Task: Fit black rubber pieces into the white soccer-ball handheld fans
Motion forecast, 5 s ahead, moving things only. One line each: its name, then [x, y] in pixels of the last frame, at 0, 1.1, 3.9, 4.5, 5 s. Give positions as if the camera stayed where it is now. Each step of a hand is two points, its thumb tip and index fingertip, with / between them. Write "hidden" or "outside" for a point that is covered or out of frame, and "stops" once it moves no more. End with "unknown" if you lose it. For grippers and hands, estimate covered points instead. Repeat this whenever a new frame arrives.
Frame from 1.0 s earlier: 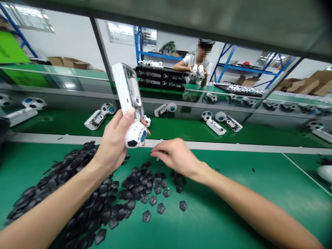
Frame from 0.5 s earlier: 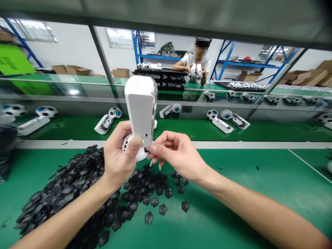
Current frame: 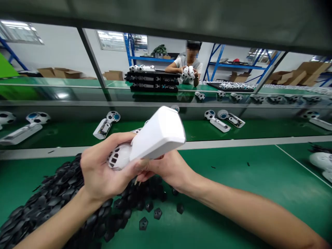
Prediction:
white soccer-ball handheld fan: [148, 140] [138, 118] [193, 124] stops
white soccer-ball handheld fan: hidden hidden hidden [122, 133] [129, 128]
left hand: [146, 155]/[142, 143] [144, 124]/[138, 118] unknown
right hand: [123, 171]/[139, 162] [133, 161]/[140, 161] unknown

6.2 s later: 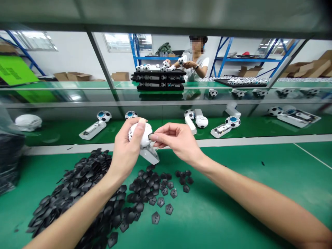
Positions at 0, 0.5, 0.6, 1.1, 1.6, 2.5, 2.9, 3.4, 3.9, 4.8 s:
white soccer-ball handheld fan: [144, 140] [142, 141] [139, 140] [131, 135] [130, 138] [154, 162] [152, 163] [150, 167] [153, 160] [151, 147]
left hand: [144, 120]/[146, 125] [157, 134]/[145, 126] [153, 131]/[143, 125] [144, 126]/[134, 118] [144, 123]/[132, 120] [151, 122]/[147, 132] [156, 127]/[150, 136] [161, 130]/[151, 135] [160, 116]/[151, 126] [154, 125]/[154, 131]
right hand: [145, 140]/[154, 137] [151, 140]/[148, 142] [156, 132]/[152, 133] [155, 169]/[154, 163] [154, 163]/[156, 164] [150, 146]/[153, 145] [149, 150]/[151, 152] [145, 155]/[159, 145] [148, 142]/[156, 137] unknown

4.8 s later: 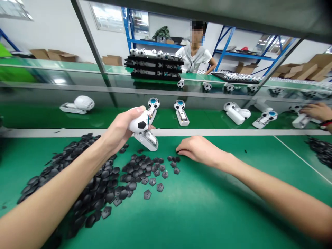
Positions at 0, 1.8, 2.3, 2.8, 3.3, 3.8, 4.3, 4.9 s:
white soccer-ball handheld fan: [144, 131] [138, 138] [137, 124] [135, 121] [136, 101] [136, 105] [135, 100] [128, 94]
black pentagon rubber piece: hidden [149, 136] [139, 109] [136, 112] hidden hidden hidden hidden
black pentagon rubber piece: hidden hidden hidden hidden [152, 119] hidden hidden [127, 123]
left hand: [148, 110]/[147, 117] [139, 119]/[148, 128] [137, 101]/[139, 113] [138, 108]/[140, 123] [155, 130]/[148, 111] [155, 123]/[145, 120] [150, 118]/[144, 111] [134, 106]/[134, 95]

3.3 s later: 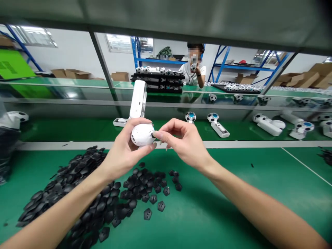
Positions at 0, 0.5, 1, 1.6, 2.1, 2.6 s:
white soccer-ball handheld fan: [140, 118] [140, 121] [139, 116] [133, 111] [141, 122] [151, 133]
black pentagon rubber piece: [154, 135] hidden hidden [131, 138] hidden hidden
left hand: [157, 145]/[151, 126] [157, 139]/[148, 135] [153, 133]/[147, 127] [138, 123]/[139, 111] [125, 129]/[135, 120] [138, 144]/[140, 123]
right hand: [149, 135]/[159, 138] [147, 144]/[148, 148] [182, 165]/[180, 167] [183, 171]/[184, 177] [137, 155]/[148, 154] [125, 163]/[144, 158]

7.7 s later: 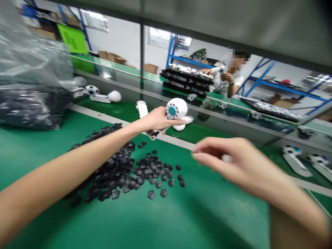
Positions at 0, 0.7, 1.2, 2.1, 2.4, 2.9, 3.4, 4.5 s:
white soccer-ball handheld fan: [171, 115] [159, 117] [166, 130] [174, 140] [174, 139] [171, 138] [168, 136] [169, 136]
left hand: [187, 122]/[173, 125] [175, 108]/[169, 110] [177, 118]/[171, 119] [184, 123]/[177, 128] [185, 127]/[177, 127] [184, 135]/[174, 126] [180, 130]/[173, 123] [182, 137]/[174, 126]

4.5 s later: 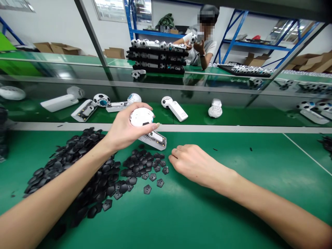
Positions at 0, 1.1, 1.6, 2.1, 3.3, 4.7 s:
white soccer-ball handheld fan: [147, 127] [153, 138] [154, 139] [152, 140] [140, 123] [132, 144]
left hand: [161, 124]/[150, 114] [155, 109]/[148, 120] [159, 112]/[151, 120] [165, 118]/[152, 120] [159, 117]/[149, 110] [136, 140]/[149, 137]
right hand: [182, 158]/[178, 167] [151, 129]/[148, 128] [148, 132]/[151, 132] [147, 138]/[158, 131] [181, 165]/[178, 166] [137, 159]/[149, 147]

